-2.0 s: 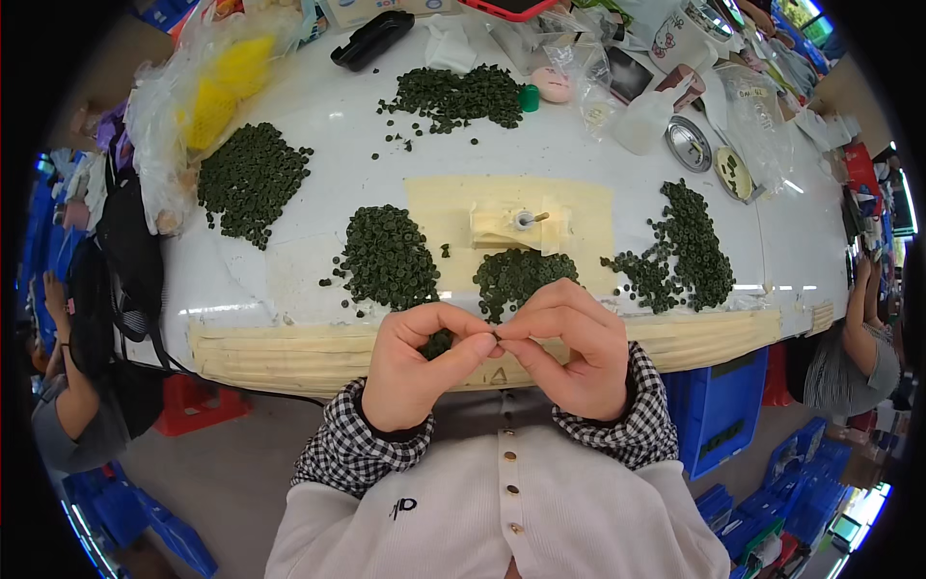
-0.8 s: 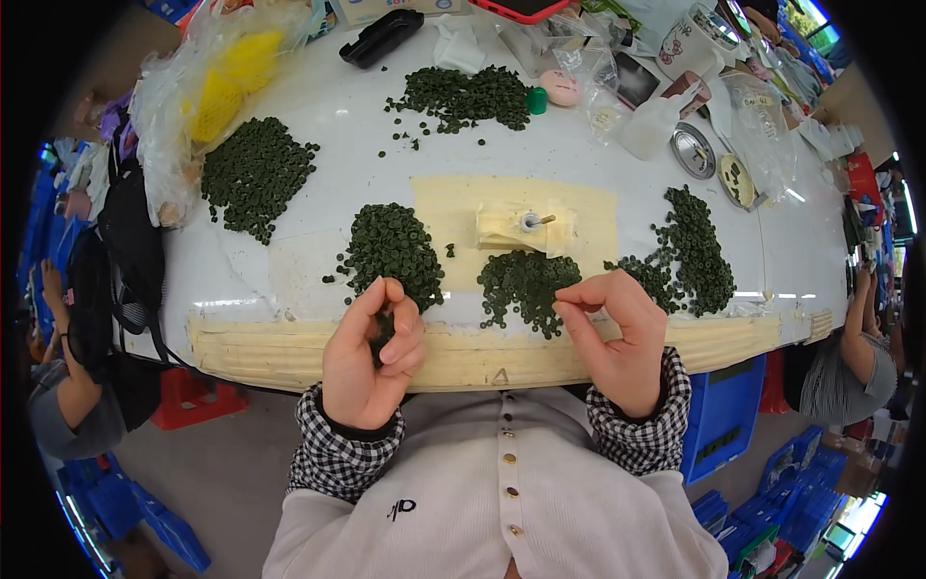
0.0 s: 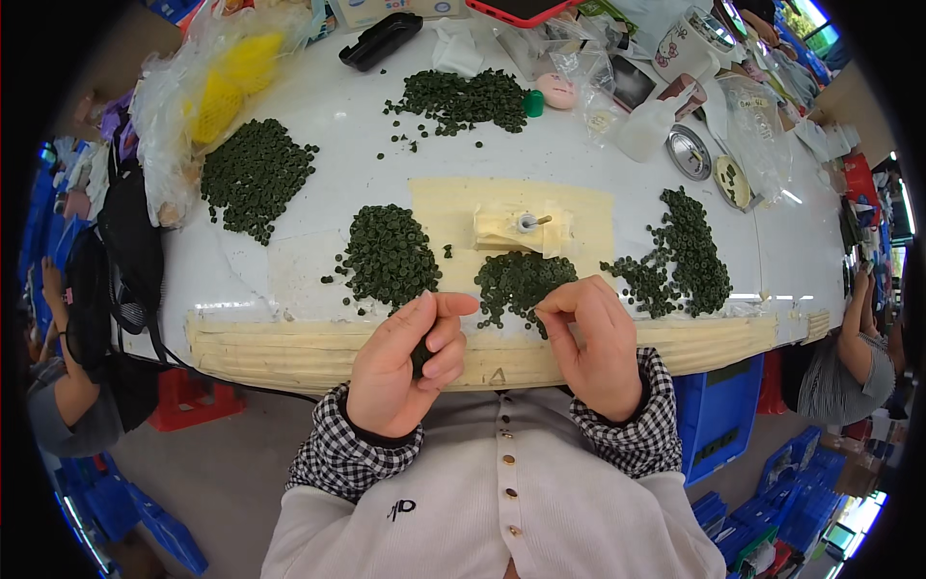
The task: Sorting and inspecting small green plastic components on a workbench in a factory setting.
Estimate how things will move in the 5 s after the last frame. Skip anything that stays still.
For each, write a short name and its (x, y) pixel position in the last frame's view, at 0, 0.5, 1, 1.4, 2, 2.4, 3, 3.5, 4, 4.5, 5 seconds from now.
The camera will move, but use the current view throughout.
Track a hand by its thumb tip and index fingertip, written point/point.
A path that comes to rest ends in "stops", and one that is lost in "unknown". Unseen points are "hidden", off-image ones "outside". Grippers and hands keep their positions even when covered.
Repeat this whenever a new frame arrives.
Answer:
handful of green plastic parts: (421, 355) (432, 350) (437, 346) (442, 343) (449, 338) (443, 342) (450, 348) (453, 356) (446, 356) stops
small green plastic part: hidden hidden (529, 326) (526, 327) (508, 322) (500, 328) (506, 351) (511, 354) (510, 351) (509, 350) (505, 344)
left hand: (421, 293)/(467, 302) (436, 299)/(470, 292) (460, 326)/(488, 322) (468, 327)/(491, 311) (480, 336)/(496, 314) (488, 337)/(494, 318) (496, 357)/(501, 342) (501, 362)/(512, 354) (495, 352)/(503, 350) (500, 356)/(503, 346) (493, 349)/(498, 349)
right hand: (548, 314)/(552, 307) (554, 306)/(550, 294) (560, 320)/(551, 305) (552, 318)/(536, 309) (524, 329)/(524, 320) (514, 335)/(514, 318) (516, 359)/(514, 340) (520, 364)/(523, 346) (523, 352)/(519, 336) stops

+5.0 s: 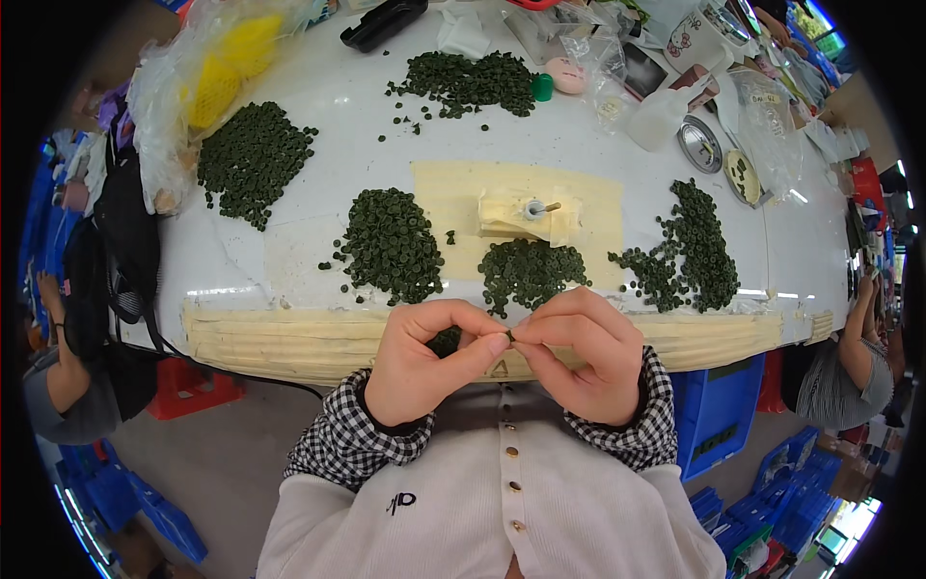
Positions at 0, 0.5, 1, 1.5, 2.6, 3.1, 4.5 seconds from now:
handful of green plastic parts: (444, 342) (447, 341) (446, 343) (448, 344) (403, 350) (442, 356) (449, 342)
small green plastic part: hidden hidden hidden hidden hidden (534, 307) (507, 342)
left hand: (497, 340)/(502, 340) (496, 336)/(499, 330) (498, 341)/(501, 335) (498, 341)/(501, 335) (416, 295)/(437, 274) (457, 295)/(494, 294) (493, 348)/(488, 337)
right hand: (526, 342)/(529, 331) (525, 337)/(525, 324) (528, 335)/(527, 324) (525, 336)/(526, 325) (536, 308)/(543, 302) (543, 314)/(552, 305) (517, 342)/(515, 339)

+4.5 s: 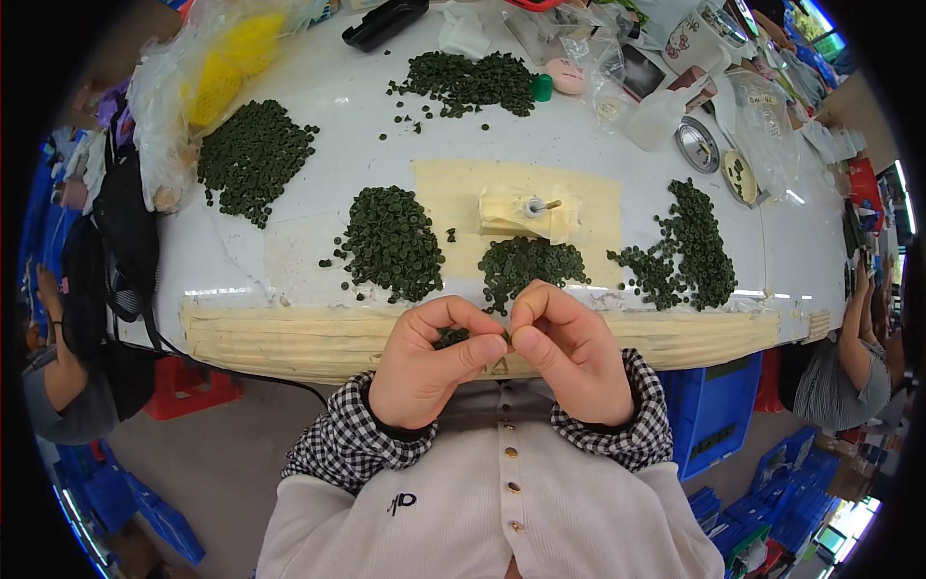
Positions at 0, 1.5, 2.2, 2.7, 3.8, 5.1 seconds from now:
handful of green plastic parts: (450, 339) (440, 340) (439, 343) (442, 343) (428, 339) hidden
left hand: (493, 345)/(489, 334) (489, 335)/(494, 322) (491, 331)/(496, 318) (492, 335)/(497, 322) (426, 289)/(455, 286) (468, 310)/(497, 300)
right hand: (518, 338)/(516, 336) (516, 329)/(520, 320) (519, 326)/(526, 319) (521, 328)/(522, 317) (528, 302)/(536, 293) (532, 343)/(535, 333)

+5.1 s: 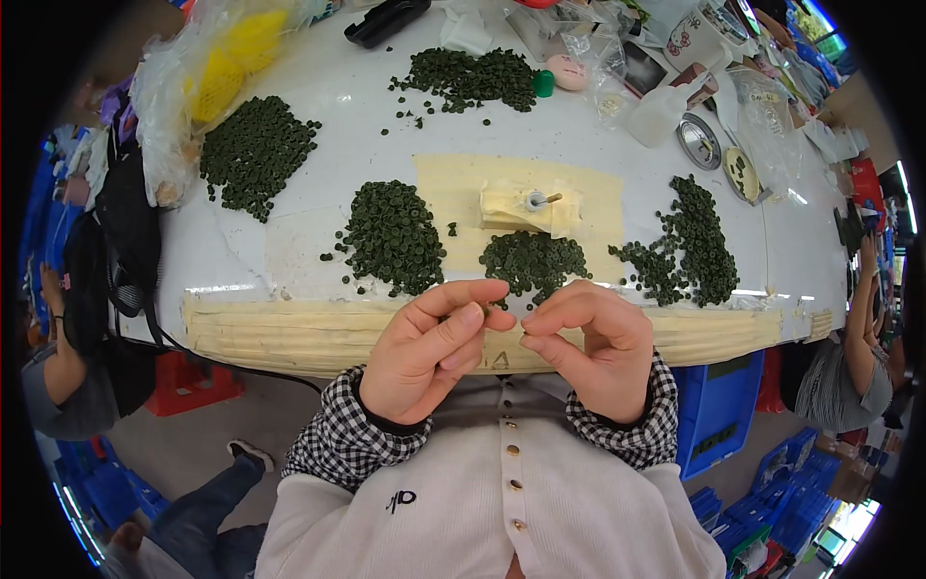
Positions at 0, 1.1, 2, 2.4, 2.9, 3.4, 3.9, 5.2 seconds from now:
small green plastic part: (524, 331) (506, 326) (505, 333) (504, 330) (502, 332) (508, 344) (507, 340) (501, 336)
left hand: (468, 304)/(497, 294) (485, 335)/(490, 309) (491, 341)/(500, 323) (491, 338)/(500, 319) (489, 342)/(495, 321) (494, 351)/(497, 343) (494, 343)/(507, 333) (492, 347)/(493, 330)
right hand: (533, 337)/(536, 327) (519, 332)/(517, 321) (518, 339)/(519, 321) (519, 329)/(518, 314) (513, 337)/(519, 321) (517, 349)/(521, 330) (523, 341)/(522, 327) (514, 340)/(514, 323)

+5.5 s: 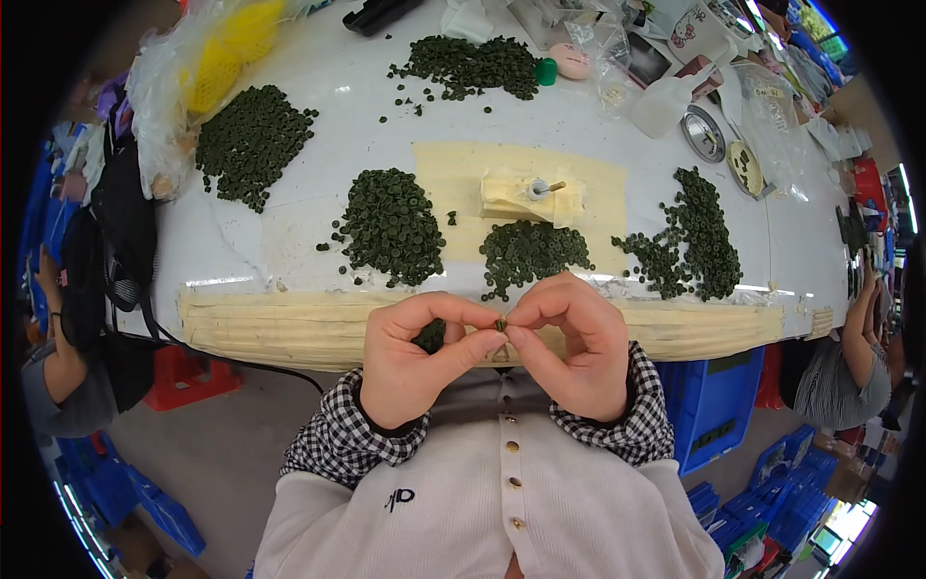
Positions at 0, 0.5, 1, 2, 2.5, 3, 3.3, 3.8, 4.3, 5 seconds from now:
handful of green plastic parts: (430, 336) (405, 309) (418, 319) (435, 319) (444, 319) (447, 323) (450, 325) (448, 329) (444, 333) (441, 332)
left hand: (493, 339)/(487, 320) (398, 261)/(426, 267) (407, 272)/(446, 268) (461, 301)/(487, 297) (474, 315)/(497, 291) (479, 320)/(493, 310) (485, 327)/(495, 313) (495, 334)/(502, 317) (492, 331)/(504, 312) (492, 326)/(504, 307)
right hand: (517, 332)/(520, 319) (555, 296)/(558, 285) (525, 278)/(532, 271) (526, 318)/(533, 313) (527, 321)/(530, 314) (524, 322)/(525, 318) (520, 320)/(521, 317) (518, 321)/(526, 316) (520, 323)/(524, 307) (519, 319)/(525, 305)

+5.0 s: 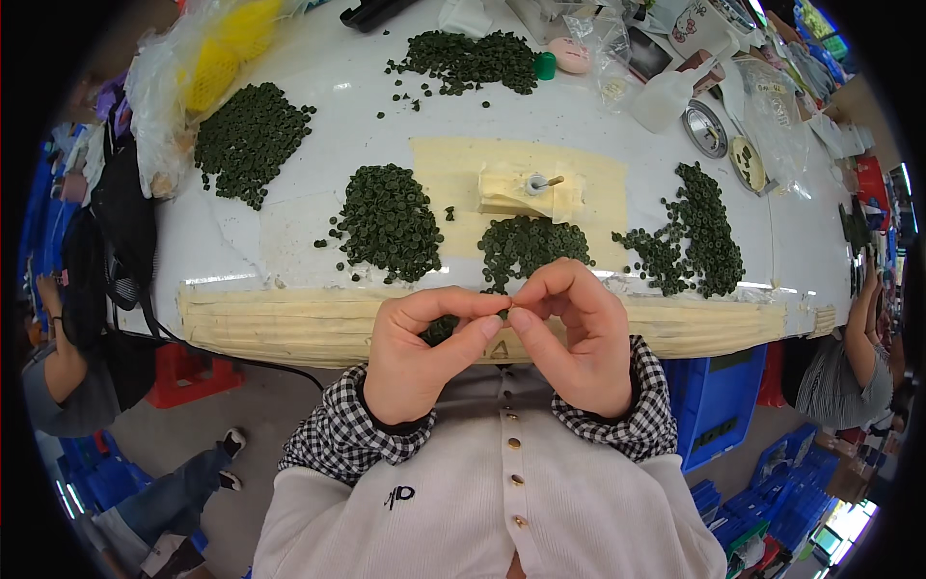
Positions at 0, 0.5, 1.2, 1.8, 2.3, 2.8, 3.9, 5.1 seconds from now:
handful of green plastic parts: (438, 329) (438, 329) (428, 312) (436, 323) (438, 327) (436, 328) (434, 318) (388, 314)
small green plastic part: (502, 314) (500, 316) (480, 298) (493, 313) (495, 317) (494, 317) (487, 305) hidden
left hand: (490, 323)/(502, 304) (484, 322)/(497, 307) (460, 304)/(479, 285) (474, 320)/(490, 304) (479, 328)/(492, 311) (480, 327)/(494, 307) (468, 313)/(486, 298) (383, 261)/(409, 257)
right hand: (517, 316)/(524, 302) (513, 319)/(519, 305) (518, 315)/(518, 299) (508, 317)/(517, 302) (509, 321)/(518, 309) (511, 322)/(519, 306) (509, 313)/(521, 300) (548, 309)/(550, 293)

